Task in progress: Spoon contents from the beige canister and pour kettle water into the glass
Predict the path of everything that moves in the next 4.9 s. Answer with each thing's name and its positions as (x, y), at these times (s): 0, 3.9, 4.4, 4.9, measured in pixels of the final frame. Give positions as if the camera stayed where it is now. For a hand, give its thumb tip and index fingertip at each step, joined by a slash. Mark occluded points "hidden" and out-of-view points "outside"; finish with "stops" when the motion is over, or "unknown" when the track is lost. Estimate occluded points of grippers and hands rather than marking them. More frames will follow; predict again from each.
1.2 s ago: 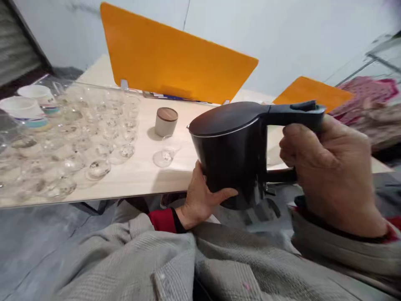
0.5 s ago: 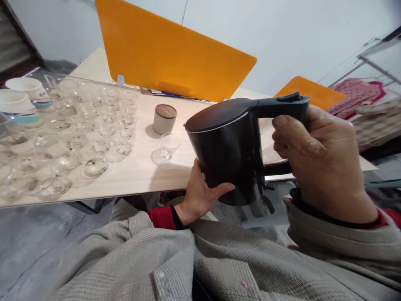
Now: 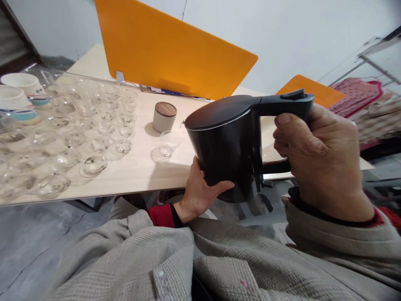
black electric kettle: (228, 149) (200, 102) (204, 100) (204, 100)
left hand: (238, 182)/(209, 155) (173, 168)/(173, 160) (163, 155)/(155, 140) (161, 157)/(156, 138)
right hand: (273, 121)/(283, 133) (233, 91)/(231, 93) (212, 124)/(217, 112) (178, 149)/(169, 143)

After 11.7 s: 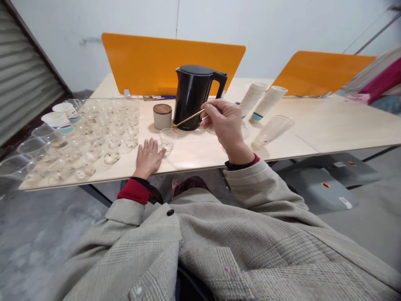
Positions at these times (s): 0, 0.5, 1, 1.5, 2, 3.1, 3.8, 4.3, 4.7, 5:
small gold spoon: (190, 118) (175, 133) (174, 133) (215, 107) (224, 116) stops
right hand: (203, 101)/(202, 109) (183, 121)/(179, 126) (181, 121)/(179, 126) (237, 95)/(230, 101) (228, 109)/(222, 112) (177, 149)/(179, 140) (177, 150)/(177, 139) (177, 150)/(179, 139) (179, 149)/(181, 139) (181, 149)/(182, 139)

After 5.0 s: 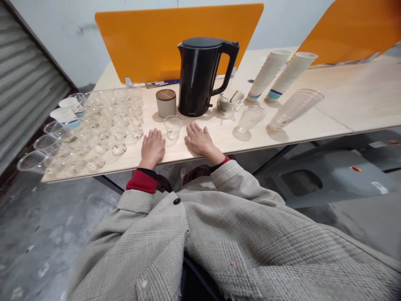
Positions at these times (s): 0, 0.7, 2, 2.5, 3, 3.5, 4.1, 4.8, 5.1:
clear plastic cup: (173, 128) (173, 128) (148, 152) (135, 146) (132, 146) (125, 146) stops
left hand: (162, 139)/(160, 131) (162, 139)/(160, 131) (159, 166)/(162, 157) (154, 169)/(157, 160) (153, 168)/(156, 158) (123, 166)/(120, 156) (122, 163)/(114, 153) (124, 166)/(124, 156) (139, 168)/(143, 161)

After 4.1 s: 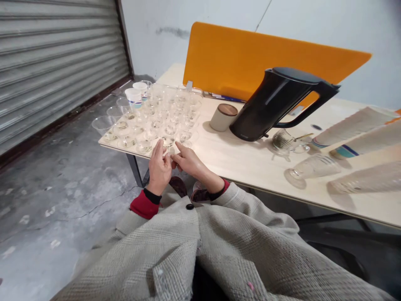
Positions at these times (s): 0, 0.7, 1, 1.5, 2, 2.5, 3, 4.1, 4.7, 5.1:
clear plastic cup: hidden hidden hidden hidden hidden hidden hidden (332, 160) (319, 134) (234, 133)
left hand: (167, 152)/(164, 139) (170, 156)/(172, 147) (182, 164)/(188, 159) (185, 166)/(190, 161) (186, 159)/(189, 151) (194, 161)/(197, 155) (221, 156)/(216, 137) (217, 149)/(208, 136) (215, 149)/(209, 136) (214, 150)/(209, 138)
right hand: (170, 155)/(172, 142) (178, 159)/(171, 155) (194, 148)/(197, 144) (187, 150)/(190, 138) (194, 149)/(191, 141) (203, 147)/(200, 139) (235, 148)/(237, 139) (327, 161)/(317, 163) (315, 138)/(293, 141) (230, 135)/(224, 139)

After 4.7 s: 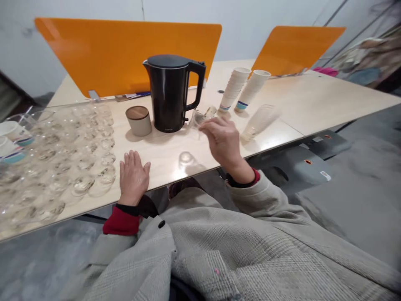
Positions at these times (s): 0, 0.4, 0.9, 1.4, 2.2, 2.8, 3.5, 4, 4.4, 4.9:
clear plastic cup: (199, 125) (149, 145) (139, 144) stops
beige canister: (139, 122) (139, 122) (139, 122) (139, 124) (139, 106) (151, 166) (147, 168) (154, 166) stops
round wooden lid: (137, 113) (137, 113) (137, 113) (137, 115) (137, 92) (149, 159) (143, 163) (172, 136) (185, 151) (187, 151)
left hand: (147, 163)/(137, 152) (146, 165)/(138, 154) (145, 166)/(138, 154) (146, 166)/(139, 155) (143, 166)/(139, 155) (150, 181)/(130, 159) (158, 173)/(139, 154) (161, 175)/(138, 156) stops
right hand: (203, 126)/(194, 131) (151, 145)/(149, 150) (146, 148)/(139, 148) (136, 119)/(137, 107) (129, 104)/(132, 79) (143, 172)/(142, 147) (134, 173)/(137, 148) (166, 141)/(170, 124) (177, 157)/(183, 142) (202, 108)/(206, 107)

